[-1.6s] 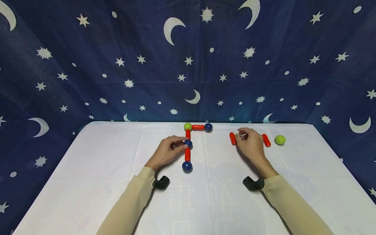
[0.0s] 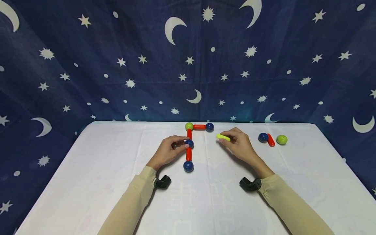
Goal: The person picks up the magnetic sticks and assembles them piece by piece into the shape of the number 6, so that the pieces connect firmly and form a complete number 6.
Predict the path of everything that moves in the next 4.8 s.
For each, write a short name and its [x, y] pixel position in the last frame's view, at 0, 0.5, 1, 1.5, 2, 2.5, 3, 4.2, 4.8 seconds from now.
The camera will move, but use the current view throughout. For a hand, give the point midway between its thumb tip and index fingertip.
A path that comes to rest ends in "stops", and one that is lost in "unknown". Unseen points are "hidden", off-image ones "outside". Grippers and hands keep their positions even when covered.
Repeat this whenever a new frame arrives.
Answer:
yellow-green magnetic stick: [223, 138] [204, 142] [200, 144] [201, 144] stops
left hand: [190, 144] [190, 144] [190, 144] [190, 144] [190, 144] [191, 143] [191, 141] [192, 163] [192, 164]
right hand: [222, 138] [202, 143] [199, 145] [199, 145] [199, 145] [200, 143] [201, 142] stops

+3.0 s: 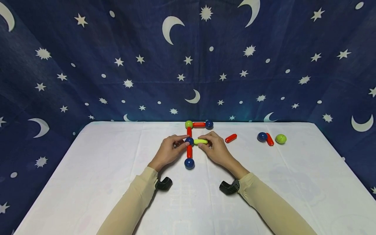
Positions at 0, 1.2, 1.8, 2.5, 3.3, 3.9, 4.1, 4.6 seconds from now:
red magnetic stick: [231, 138] [231, 138] [231, 138] [231, 138] [231, 138] [229, 138] [224, 140] [209, 153]
left hand: [190, 141] [191, 163] stops
right hand: [199, 142] [200, 141] [201, 139] [217, 135] [231, 138] [229, 139] [223, 142] [209, 155]

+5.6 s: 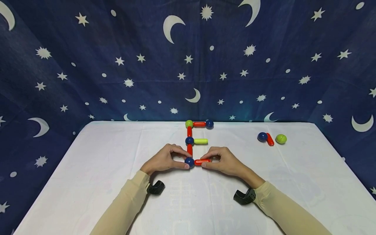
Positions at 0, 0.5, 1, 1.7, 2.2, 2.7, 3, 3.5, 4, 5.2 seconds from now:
blue magnetic ball: [262, 136] [262, 136] [262, 136] [262, 136] [262, 136] [262, 136] [263, 137] [263, 137] [256, 136] [213, 140]
left hand: [191, 164] [191, 160] [188, 141] [191, 140] stops
right hand: [202, 164] [202, 164] [202, 164] [202, 164] [203, 163] [226, 140] [244, 132] [261, 133] [254, 134] [209, 141]

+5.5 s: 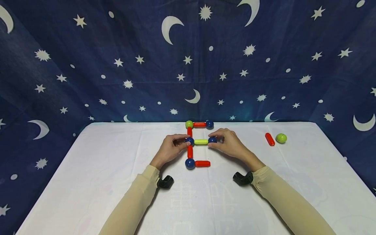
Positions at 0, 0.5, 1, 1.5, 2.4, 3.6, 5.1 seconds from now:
red magnetic stick: [270, 139] [270, 139] [270, 138] [271, 138] [265, 137] [216, 150] [214, 152]
right hand: [209, 141] [218, 139] [248, 135] [268, 136] [264, 135] [215, 151] [227, 144]

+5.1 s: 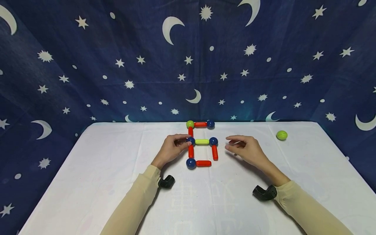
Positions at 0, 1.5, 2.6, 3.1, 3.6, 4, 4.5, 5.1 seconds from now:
green magnetic ball: [282, 135] [272, 135] [217, 163] stops
left hand: [192, 141] [192, 141] [192, 141] [192, 141] [192, 141] [192, 141] [192, 141] [194, 156]
right hand: [228, 144] [271, 134] [214, 165] [215, 162] [217, 140] stops

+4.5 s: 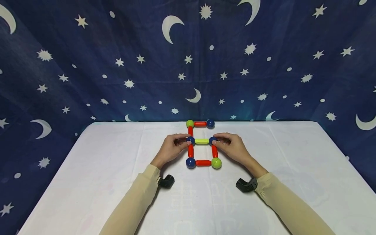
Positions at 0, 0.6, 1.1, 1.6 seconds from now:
left hand: [191, 141] [194, 156] [194, 164] unknown

